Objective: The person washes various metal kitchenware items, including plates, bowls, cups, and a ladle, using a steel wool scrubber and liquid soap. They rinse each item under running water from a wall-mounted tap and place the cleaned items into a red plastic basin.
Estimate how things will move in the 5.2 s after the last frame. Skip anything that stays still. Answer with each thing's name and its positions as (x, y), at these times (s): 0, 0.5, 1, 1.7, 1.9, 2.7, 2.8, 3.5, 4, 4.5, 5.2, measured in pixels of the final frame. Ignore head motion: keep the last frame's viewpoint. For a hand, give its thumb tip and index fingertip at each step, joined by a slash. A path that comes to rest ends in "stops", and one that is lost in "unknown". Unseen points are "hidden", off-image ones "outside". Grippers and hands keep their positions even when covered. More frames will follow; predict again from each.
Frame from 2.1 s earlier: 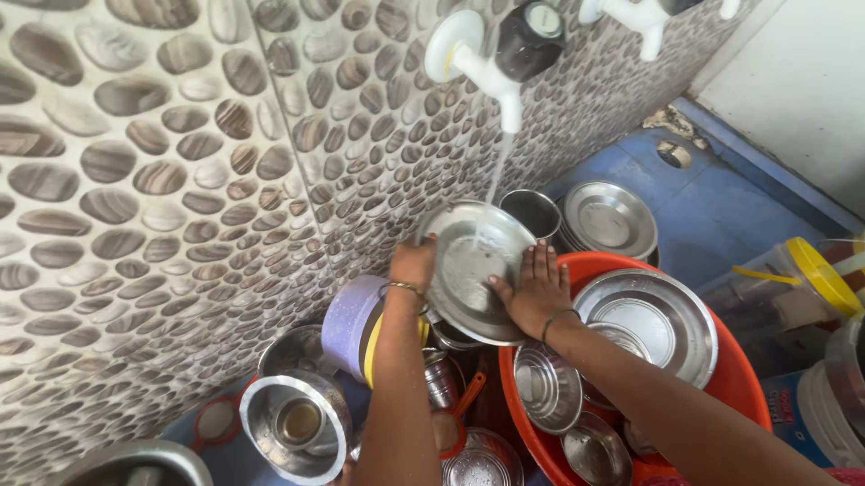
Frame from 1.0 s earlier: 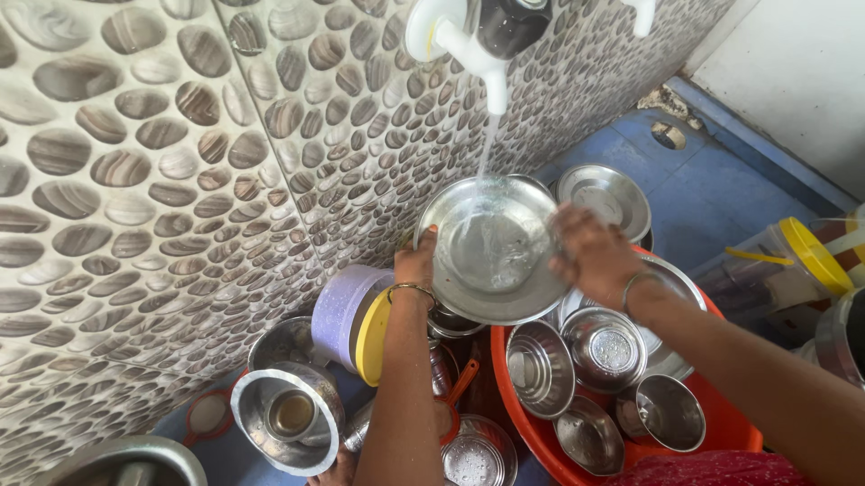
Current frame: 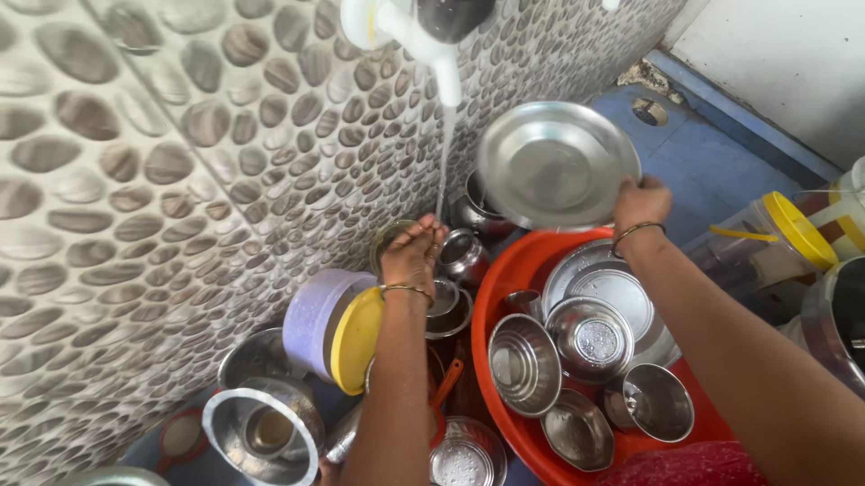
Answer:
small steel plate: (558, 166) (599, 208) (578, 182) stops
wide-rimmed steel plate: (608, 297) (608, 297) (608, 297) (600, 303) (604, 303) (687, 272) (708, 271) (760, 292) (634, 367) (413, 293) (382, 280)
left hand: (428, 228)/(427, 225) (432, 227)/(428, 220) (450, 225)/(444, 210) (442, 220)/(437, 209) (448, 219)/(445, 210) (573, 271)/(589, 214) (580, 267)/(607, 212) (567, 274)/(582, 223) (491, 233)/(474, 221) (379, 217)/(372, 224) (373, 228)/(373, 242)
right hand: (618, 182)/(623, 189) (640, 215)/(634, 216) (602, 260)/(616, 230) (628, 290)/(669, 253) (642, 277)/(672, 259) (625, 226)/(619, 214) (617, 229)/(615, 215) (609, 236)/(600, 224) (524, 215)/(525, 202) (411, 281)/(403, 237) (440, 226)/(479, 201)

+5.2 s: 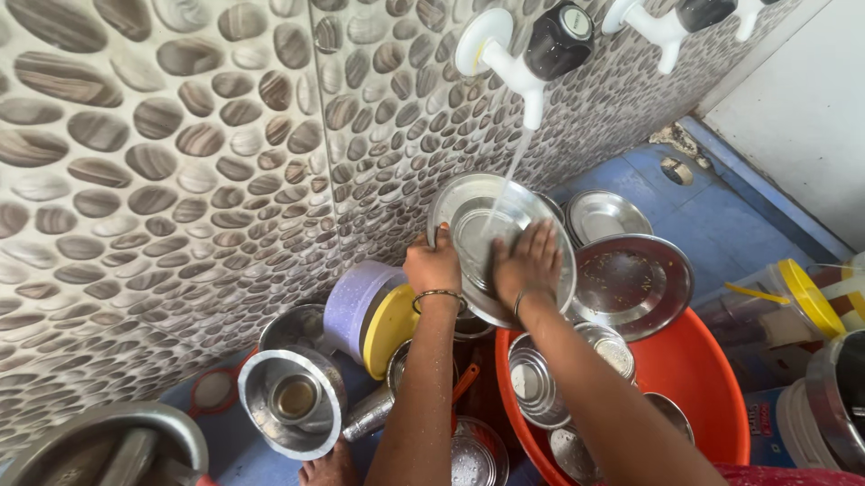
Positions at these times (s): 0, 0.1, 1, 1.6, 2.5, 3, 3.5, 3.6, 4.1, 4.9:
wide-rimmed steel plate: (500, 248) (502, 251) (509, 250) (531, 255) (497, 217) (440, 218) (462, 201) (468, 200) (525, 229) (623, 226)
deep steel plate: (627, 286) (627, 286) (627, 286) (659, 287) (669, 239) (525, 246) (482, 274) (483, 271) (461, 291) (471, 268)
left hand: (444, 225)/(439, 239) (447, 227)/(442, 239) (458, 230)/(443, 242) (488, 235)/(478, 240) (450, 214)/(429, 221) (399, 219)/(383, 226) (486, 208)/(462, 207) (499, 219)/(479, 206) (519, 222)/(516, 222) (555, 228)/(552, 211)
right hand: (501, 235)/(537, 219) (498, 241)/(532, 226) (545, 301)/(531, 266) (622, 266)/(621, 227) (620, 229)/(621, 222) (575, 265)/(574, 263) (547, 288)/(549, 287) (545, 288)/(545, 290) (537, 289)/(538, 294) (553, 278)/(550, 288)

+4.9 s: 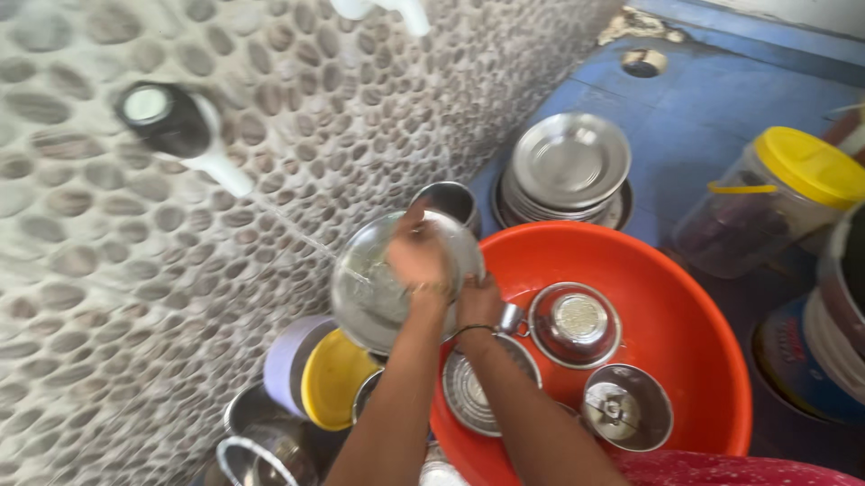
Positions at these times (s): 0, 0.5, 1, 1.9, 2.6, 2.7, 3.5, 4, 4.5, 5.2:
deep steel plate: (403, 281) (388, 292) (426, 312) (418, 287) (387, 277) (382, 271) (378, 275) (423, 255) (487, 179) (554, 182)
left hand: (428, 229)/(419, 211) (327, 327)/(333, 318) (349, 334)/(365, 332) (317, 322)/(352, 315) (310, 343)/(337, 321) (319, 338)/(339, 318) (345, 314)/(335, 308) (367, 303)/(368, 301) (383, 275)/(369, 251) (497, 253)/(504, 204)
right hand: (463, 273)/(471, 281) (441, 280)/(462, 271) (350, 318)/(361, 268) (389, 320)/(385, 275) (409, 373)/(364, 355) (389, 365)/(359, 358) (381, 316)/(366, 288) (410, 280)/(403, 246) (485, 214)/(483, 200) (535, 216)/(532, 204)

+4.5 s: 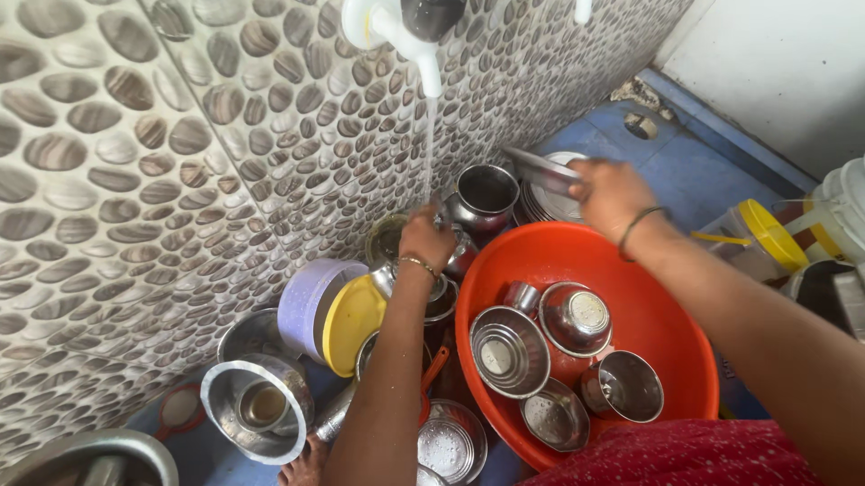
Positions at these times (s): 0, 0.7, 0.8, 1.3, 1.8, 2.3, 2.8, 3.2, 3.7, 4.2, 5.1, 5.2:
deep steel plate: (547, 173) (582, 206) (578, 208) (579, 191) stops
ribbed steel bowl: (508, 351) (508, 351) (508, 351) (508, 351) (515, 361) (446, 245) (416, 253) (435, 255) (413, 237) (392, 232) stops
smooth round steel bowl: (576, 319) (576, 319) (576, 319) (576, 319) (576, 319) (576, 319) (576, 319) (576, 319) (575, 319) (609, 316) (402, 213) (418, 222)
left hand: (445, 225)/(435, 203) (540, 238)/(557, 197) (554, 218)/(565, 188) (510, 234)/(525, 205) (436, 276)/(426, 255) (405, 250)/(402, 252) (376, 260)/(368, 264) (391, 259)/(388, 259) (401, 246)/(397, 259) (431, 227)/(437, 217) (381, 199)/(382, 200) (393, 216)/(393, 212)
right hand: (575, 187)/(574, 176) (576, 216)/(574, 207) (577, 215)/(574, 205) (564, 226)/(564, 226) (489, 312)/(481, 309) (477, 223)/(489, 223) (392, 278)/(404, 291) (435, 206)/(433, 190) (551, 308)/(546, 285) (576, 324)/(570, 303) (462, 245)/(424, 235) (472, 225)/(438, 215)

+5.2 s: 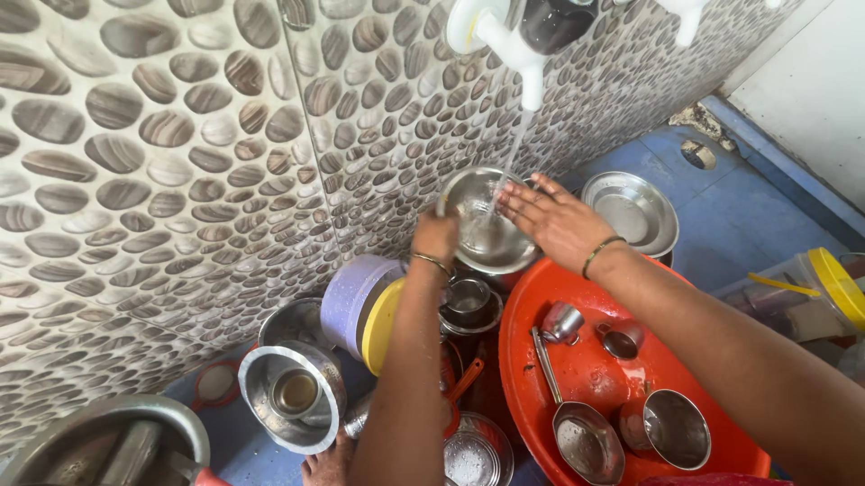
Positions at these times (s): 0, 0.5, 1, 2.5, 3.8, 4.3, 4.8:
smooth round steel bowl: (489, 220) (520, 227) (503, 223) (503, 240) stops
small steel cup: (562, 321) (562, 321) (562, 321) (495, 217) (484, 216) (477, 226) (479, 227)
left hand: (452, 211)/(451, 208) (445, 204)/(476, 215) (449, 207)/(472, 223) (464, 203)/(463, 206) (458, 198)/(471, 198) (449, 211)/(473, 213) (457, 211)/(471, 211)
right hand: (535, 231)/(501, 216) (461, 297)/(464, 206) (551, 253)/(511, 221) (501, 241)/(497, 235) (482, 249)/(475, 233) (483, 256)/(471, 246) (484, 263)/(471, 239)

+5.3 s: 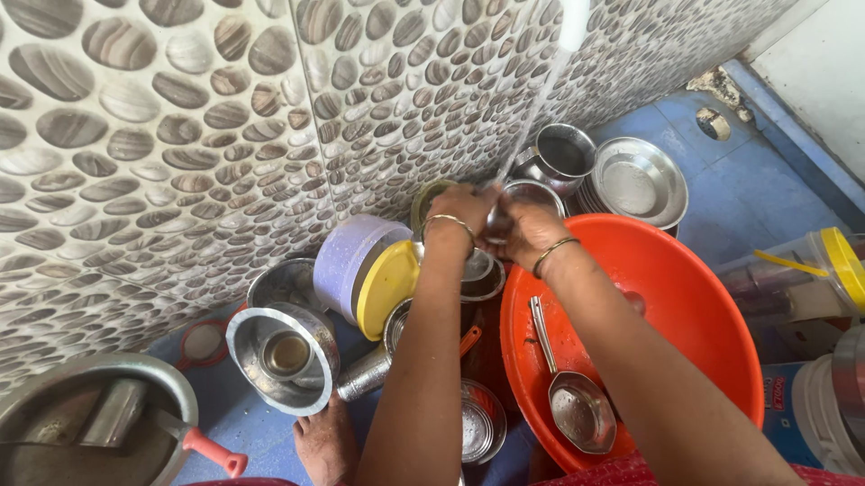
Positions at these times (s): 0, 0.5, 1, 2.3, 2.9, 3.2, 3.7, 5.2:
small steel cup: (631, 302) (631, 302) (633, 271) (478, 180) (486, 185) (489, 208) hidden hidden
shallow oval steel dish: (581, 412) (581, 412) (581, 412) (581, 412) (581, 412) (581, 412) (577, 408) (493, 182)
left hand: (488, 188)/(479, 199) (491, 180)/(495, 169) (508, 176)/(507, 169) (456, 152)/(478, 151) (456, 189)/(457, 201) (468, 192)/(466, 197) (510, 189)/(504, 185) (470, 165)/(467, 170)
right hand: (499, 195)/(490, 198) (584, 240)/(586, 229) (630, 275)/(638, 275) (507, 210)/(506, 198) (501, 185)/(500, 191) (493, 211)/(497, 215) (560, 388)/(538, 374) (521, 194)/(513, 186)

